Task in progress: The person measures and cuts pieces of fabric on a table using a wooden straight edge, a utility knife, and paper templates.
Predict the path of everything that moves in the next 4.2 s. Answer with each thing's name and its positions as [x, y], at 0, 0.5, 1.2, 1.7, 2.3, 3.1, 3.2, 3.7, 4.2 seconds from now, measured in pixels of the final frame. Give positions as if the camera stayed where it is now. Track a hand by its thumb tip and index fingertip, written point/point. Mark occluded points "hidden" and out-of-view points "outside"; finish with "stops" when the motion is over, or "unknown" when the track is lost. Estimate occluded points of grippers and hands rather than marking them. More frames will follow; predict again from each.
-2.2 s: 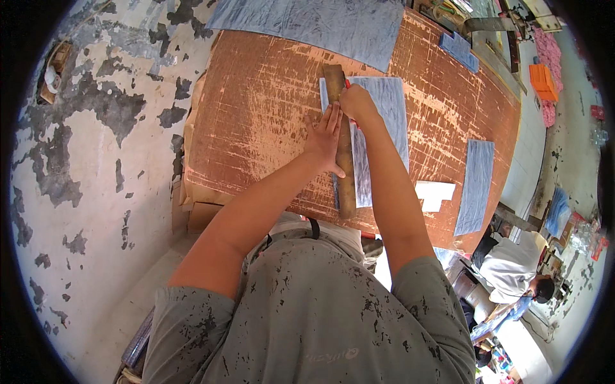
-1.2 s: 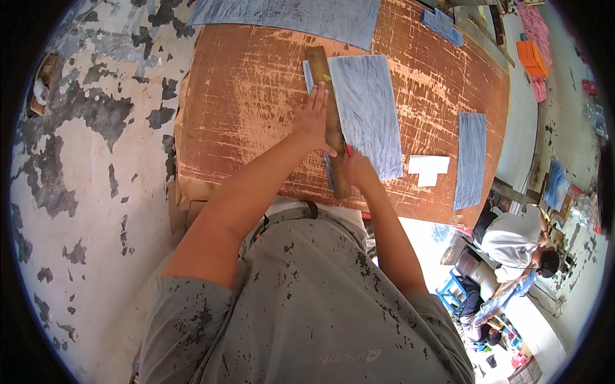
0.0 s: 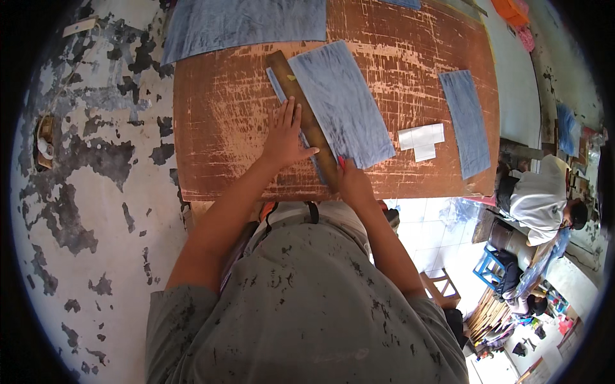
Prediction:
red utility knife: [341, 161] [339, 168] [343, 186] [351, 194] [304, 78] [294, 69] [297, 73] [317, 105] [343, 126]
left hand: [317, 151]/[298, 103] [320, 159]/[297, 105] [318, 162]/[296, 105] [320, 162]/[296, 106] [300, 122]/[278, 79] [305, 124]/[283, 74] stops
right hand: [339, 168]/[347, 169] [337, 173]/[344, 174] [341, 194]/[345, 193] [351, 197]/[356, 200] [300, 83]/[310, 85] [291, 79]/[303, 79] [293, 84]/[305, 83] [313, 115]/[322, 114] [343, 133]/[349, 132]

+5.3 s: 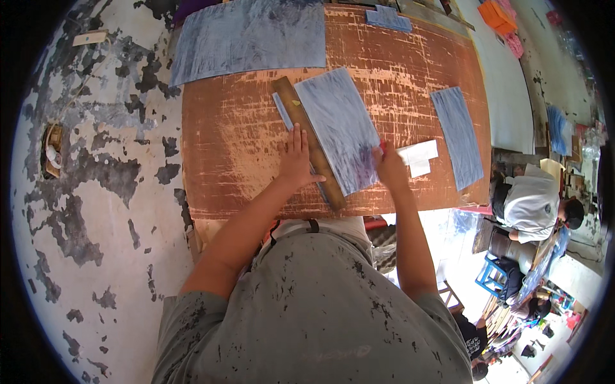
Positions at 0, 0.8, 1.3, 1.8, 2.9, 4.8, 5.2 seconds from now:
wooden straight edge: [312, 144] [309, 144] [311, 144] [310, 145] [309, 145] [297, 125] [294, 127]
red utility knife: [382, 147] [338, 185] [348, 205] [350, 203] [339, 187] [414, 142] [416, 142]
blue-grey rectangular fabric piece: [340, 131] [340, 131] [340, 131] [340, 131] [340, 131] [367, 123] [384, 120]
left hand: [322, 180]/[302, 131] [321, 180]/[301, 129] [321, 179]/[300, 128] [321, 180]/[301, 129] [321, 181]/[301, 128] [303, 167]/[282, 147] [293, 170]/[277, 153]
right hand: [372, 151]/[381, 150] [338, 191]/[343, 190] [345, 210]/[351, 209] [349, 209]/[354, 210] [338, 195]/[343, 193] [399, 149]/[408, 144] [399, 148]/[412, 139]

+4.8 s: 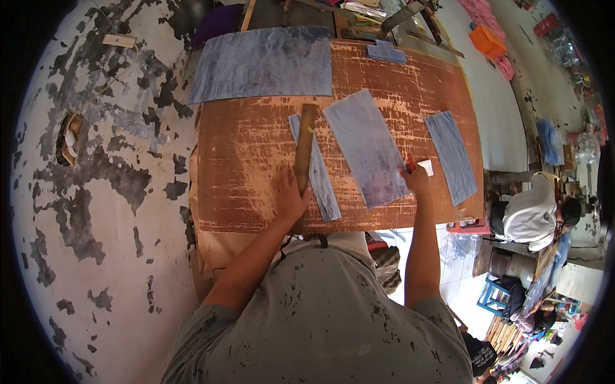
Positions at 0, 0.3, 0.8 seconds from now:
red utility knife: [410, 163] [412, 163] [326, 198]
blue-grey rectangular fabric piece: [367, 148] [382, 144] [384, 144]
left hand: [309, 188]/[291, 168] [300, 190]/[285, 173] [294, 185]/[278, 164]
right hand: [397, 171]/[405, 166] [397, 170]/[408, 161] [320, 211]/[336, 192]

